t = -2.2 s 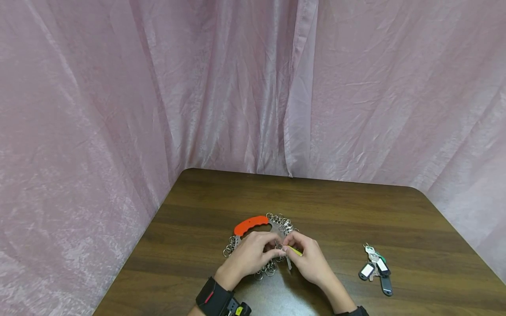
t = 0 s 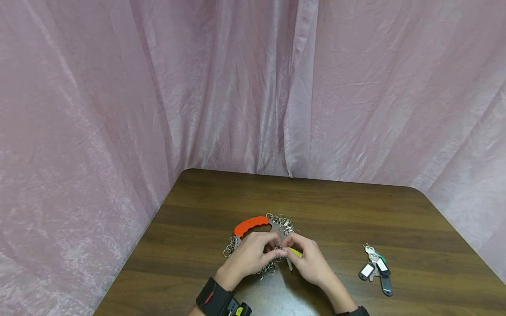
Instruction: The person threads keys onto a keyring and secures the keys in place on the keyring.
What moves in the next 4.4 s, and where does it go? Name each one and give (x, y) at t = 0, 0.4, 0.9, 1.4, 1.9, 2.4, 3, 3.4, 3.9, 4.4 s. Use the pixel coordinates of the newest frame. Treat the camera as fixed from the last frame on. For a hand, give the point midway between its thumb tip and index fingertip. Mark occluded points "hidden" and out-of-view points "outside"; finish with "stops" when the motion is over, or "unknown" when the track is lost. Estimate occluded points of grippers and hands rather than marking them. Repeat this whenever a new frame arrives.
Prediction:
key with yellow tag: (293, 255) (293, 256) (291, 262) (291, 265) (294, 274) stops
left hand: (280, 251) (280, 251) (280, 252) (281, 253) (283, 246) (282, 230) (273, 221) (271, 222) (272, 225) (278, 234)
right hand: (279, 249) (279, 250) (279, 252) (280, 254) (282, 249) (284, 239) (288, 228) (295, 225) unknown

